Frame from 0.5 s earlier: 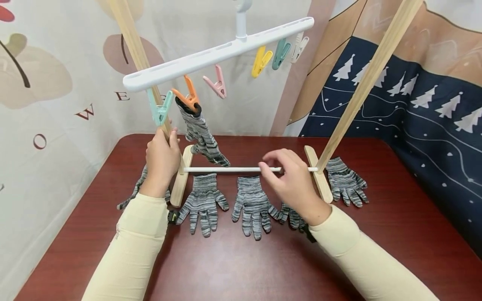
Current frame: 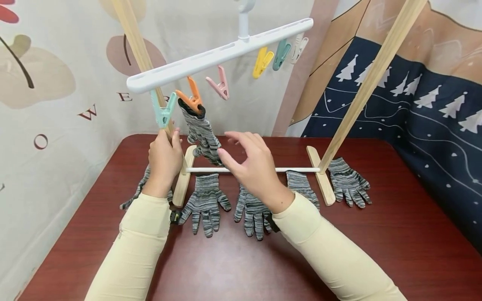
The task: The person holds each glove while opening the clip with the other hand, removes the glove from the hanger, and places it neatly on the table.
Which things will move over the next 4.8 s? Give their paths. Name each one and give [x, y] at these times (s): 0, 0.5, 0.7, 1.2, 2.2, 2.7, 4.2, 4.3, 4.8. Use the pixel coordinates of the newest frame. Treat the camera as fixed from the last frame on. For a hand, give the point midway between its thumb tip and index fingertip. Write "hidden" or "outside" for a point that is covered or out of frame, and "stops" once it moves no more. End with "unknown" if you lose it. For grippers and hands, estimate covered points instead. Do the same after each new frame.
gray striped knit glove: [203, 136] [202, 132] [203, 133] [214, 138] [228, 140] [228, 141] [227, 141] stops
orange clip: [192, 98] [192, 98] [192, 98] [192, 98] [192, 98] [192, 98] [225, 96] [226, 96] [210, 92]
left hand: [168, 127] [169, 129] [170, 132] [167, 135] [163, 123] [194, 110] [211, 90] [212, 90] [199, 89]
right hand: [215, 142] [194, 131] [195, 135] [208, 139] [221, 143] [221, 145] [220, 149] [220, 150] [220, 154]

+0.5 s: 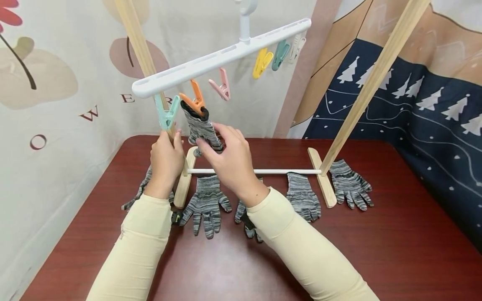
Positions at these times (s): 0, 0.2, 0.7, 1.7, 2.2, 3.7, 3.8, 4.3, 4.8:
gray striped knit glove: [204, 134] [204, 135] [216, 140] [230, 142] [230, 143] [229, 143] [229, 143] [227, 146] [226, 146]
orange clip: [195, 100] [195, 100] [195, 100] [195, 100] [195, 100] [228, 98] [229, 98] [212, 94] [198, 83]
left hand: [171, 130] [171, 133] [168, 137] [164, 124] [196, 111] [213, 92] [214, 92] [201, 91] [151, 106]
right hand: [195, 132] [196, 136] [210, 141] [223, 145] [223, 146] [221, 151] [222, 152] stops

